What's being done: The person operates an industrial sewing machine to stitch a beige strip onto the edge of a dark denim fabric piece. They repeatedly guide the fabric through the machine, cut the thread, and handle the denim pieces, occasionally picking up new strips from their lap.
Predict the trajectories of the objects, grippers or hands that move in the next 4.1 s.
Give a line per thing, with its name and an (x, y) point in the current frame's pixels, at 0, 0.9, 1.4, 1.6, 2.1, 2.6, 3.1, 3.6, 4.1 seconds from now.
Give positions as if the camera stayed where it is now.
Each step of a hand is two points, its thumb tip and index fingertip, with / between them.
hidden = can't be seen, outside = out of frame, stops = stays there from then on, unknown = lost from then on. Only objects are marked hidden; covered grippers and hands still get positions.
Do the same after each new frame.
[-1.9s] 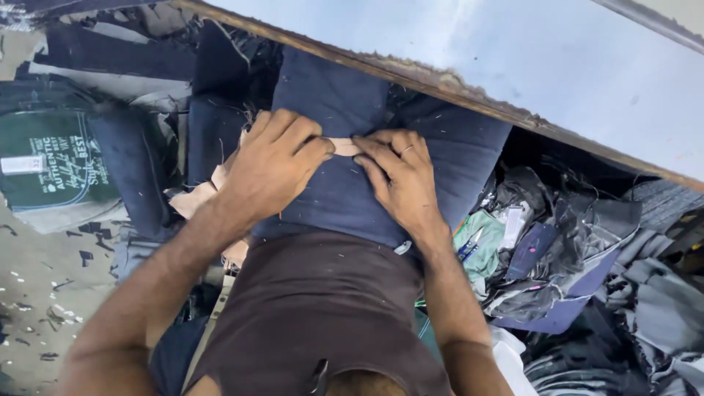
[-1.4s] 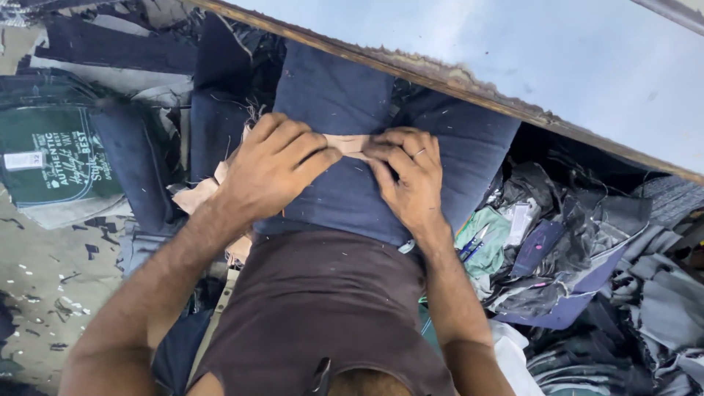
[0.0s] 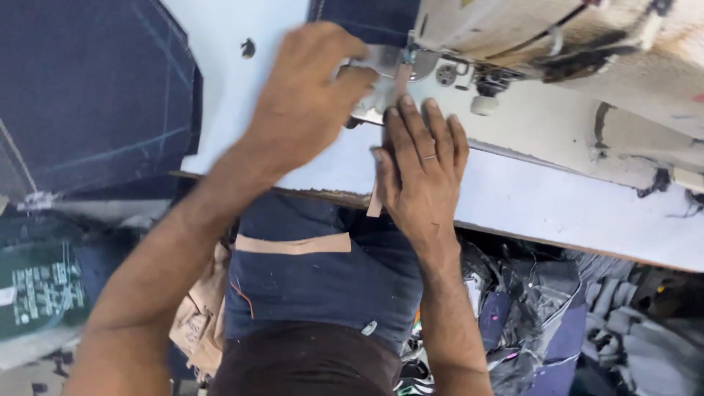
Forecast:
beige fabric strip: (389, 137) (385, 145) (392, 142) (392, 142) (399, 143) (423, 81) (421, 95) hidden hidden
dark denim pocket piece: (88, 82) (88, 82) (110, 85) (104, 86) (250, 114) (355, 157) (390, 185) (392, 166) (390, 161)
left hand: (356, 85)/(358, 76) (4, 61)/outside (3, 62)/(11, 67) (0, 57)/(13, 68) (88, 112)/(48, 78) (355, 100)/(373, 51) (391, 147)/(402, 115) (414, 99)/(424, 87) (414, 92)/(419, 80)
right hand: (380, 149)/(392, 115) (378, 149)/(391, 113) (383, 148)/(397, 114) (384, 149)/(397, 115) (394, 156)/(416, 117) (395, 165)/(421, 123) (383, 173)/(402, 132) (389, 185)/(419, 140) (388, 185)/(412, 146)

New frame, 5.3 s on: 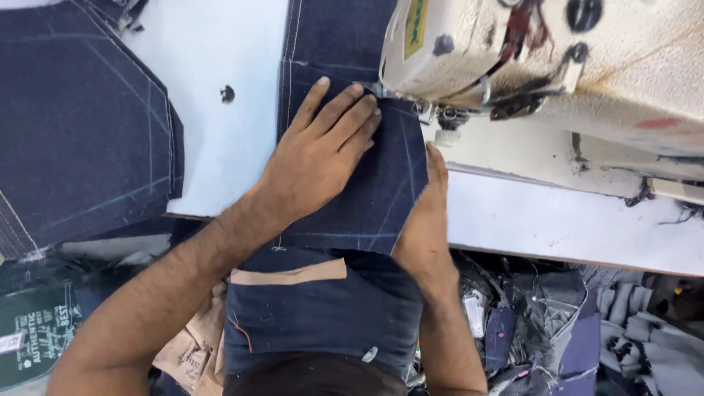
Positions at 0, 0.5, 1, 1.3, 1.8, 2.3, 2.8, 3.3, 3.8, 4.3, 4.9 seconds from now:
beige fabric strip: hidden hidden hidden hidden (356, 210) (355, 211) (359, 186) (347, 203) hidden hidden hidden
dark denim pocket piece: (357, 176) (358, 171) (353, 160) (351, 146) (341, 134) (337, 140) (355, 150) (341, 138) (340, 139) (334, 132) (325, 104)
left hand: (365, 145)/(373, 116) (370, 150)/(369, 107) (370, 138)/(372, 97) (358, 154)/(365, 111) (325, 205)/(333, 186) (328, 210)/(334, 191) (335, 194)/(341, 179) (327, 202)/(333, 194) (329, 198)/(333, 189) (331, 212)/(337, 187) (326, 189)/(333, 174)
right hand: (365, 195)/(392, 144) (375, 159)/(380, 123) (373, 149)/(382, 113) (374, 150)/(384, 114) (376, 228)/(379, 218) (376, 202)/(377, 196) (336, 234)/(357, 202) (333, 231)/(344, 209) (333, 228)/(343, 205) (346, 222)/(354, 200) (336, 221)/(352, 185)

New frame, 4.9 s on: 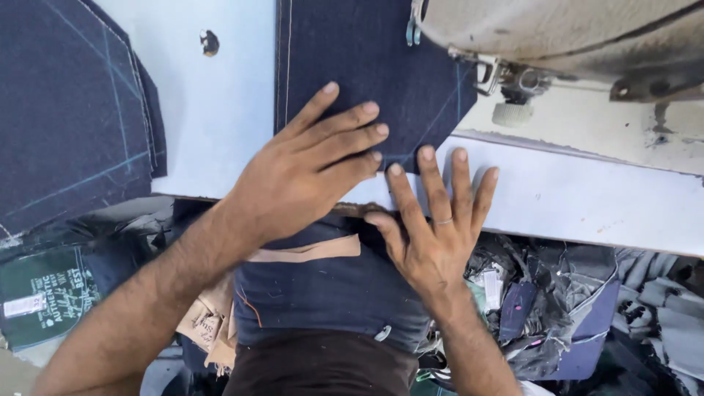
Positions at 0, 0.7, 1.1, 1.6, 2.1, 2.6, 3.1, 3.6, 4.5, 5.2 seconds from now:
beige fabric strip: hidden hidden hidden (330, 240) (306, 241) (310, 252) (400, 140) (404, 131) (401, 124) (403, 123)
dark denim pocket piece: (372, 72) outside (418, 4) hidden hidden hidden hidden outside stops
dark denim pocket piece: (60, 110) (60, 110) (60, 110) (60, 110) (60, 110) (60, 110) (60, 110) (60, 110) (60, 110) (34, 71)
left hand: (363, 178)/(373, 160) (397, 43)/(399, 27) (393, 42)/(397, 26) (308, 246)/(318, 234) (286, 259)/(292, 249) (282, 258)/(287, 245) (416, 84)/(429, 56) (417, 50)/(418, 25) outside outside
right hand: (371, 211)/(393, 170) (402, 103)/(439, 57) (411, 99)/(449, 51) (357, 240)/(354, 229) (327, 247)/(322, 235) (335, 257)/(330, 248) (381, 207)/(401, 177) (399, 137)/(413, 94) (390, 147)/(408, 99) (397, 143)/(410, 94)

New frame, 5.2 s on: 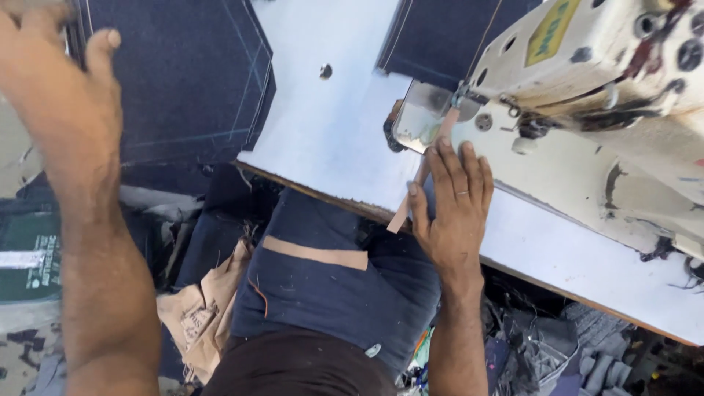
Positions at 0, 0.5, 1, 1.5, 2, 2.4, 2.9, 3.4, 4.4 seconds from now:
beige fabric strip: (424, 171) (434, 174) (461, 137) hidden hidden hidden hidden hidden hidden
dark denim pocket piece: (176, 72) (275, 71) (399, 184) (407, 192) (416, 187) (413, 194) (414, 194) (412, 198) (413, 183)
left hand: (105, 55)/(73, 31) (235, 75)/(207, 49) (391, 153)/(398, 113) (414, 136)/(422, 118) (442, 137)/(456, 121) (439, 138)/(441, 131) (444, 126)/(444, 118) (435, 149)/(443, 136) (438, 163)/(450, 125)
right hand: (416, 184)/(432, 152) (426, 188)/(443, 155) (418, 205)/(448, 166) (409, 217)/(435, 176) (403, 219)/(434, 172) (407, 216)/(431, 175) (402, 219)/(433, 172) (405, 220)/(428, 175) (433, 179)/(452, 147)

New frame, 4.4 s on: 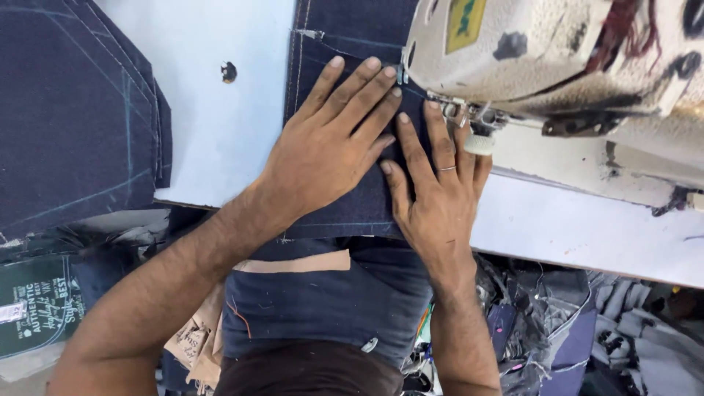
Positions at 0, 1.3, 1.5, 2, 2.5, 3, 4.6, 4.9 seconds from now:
dark denim pocket piece: (368, 165) (366, 132) (359, 133) (360, 130) (360, 128) (357, 115) hidden hidden
left hand: (390, 139)/(394, 91) (341, 216)/(353, 189) (341, 210)/(350, 190) (339, 210)/(343, 196) (335, 214)/(341, 194) (341, 206)/(353, 189) (331, 123)/(341, 102) (271, 273)/(273, 264)
right hand: (387, 159)/(402, 118) (396, 199)/(398, 195) (397, 213)/(404, 208) (358, 230)/(365, 216) (355, 232)/(373, 212) (358, 230)/(373, 203) (400, 137)/(412, 112) (327, 255)/(326, 249)

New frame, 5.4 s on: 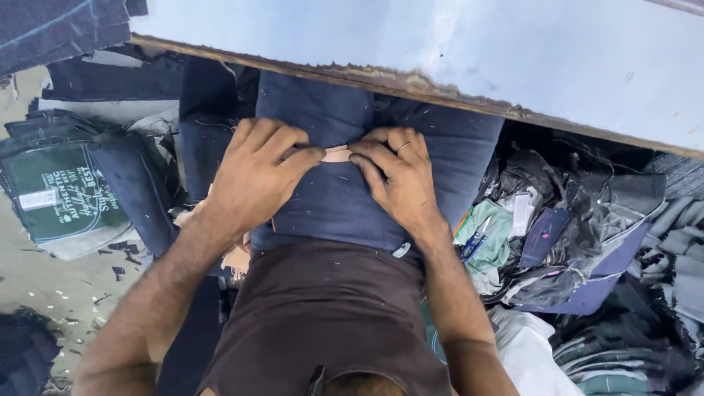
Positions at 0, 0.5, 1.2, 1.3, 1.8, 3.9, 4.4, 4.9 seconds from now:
beige fabric strip: (337, 155) (335, 154) (338, 167) (338, 170) (325, 176) outside outside outside
dark denim pocket piece: (53, 24) (53, 24) (53, 24) (53, 24) (53, 24) hidden outside hidden
left hand: (309, 166)/(317, 152) (306, 166)/(313, 155) (310, 163)/(314, 155) (308, 165)/(311, 157) (314, 182)/(313, 166) unknown
right hand: (354, 160)/(355, 148) (354, 161)/(359, 154) (361, 171)/(351, 159) (366, 177)/(354, 161) (346, 184)/(336, 173) (455, 19)/outside (461, 22)/outside (469, 29)/outside

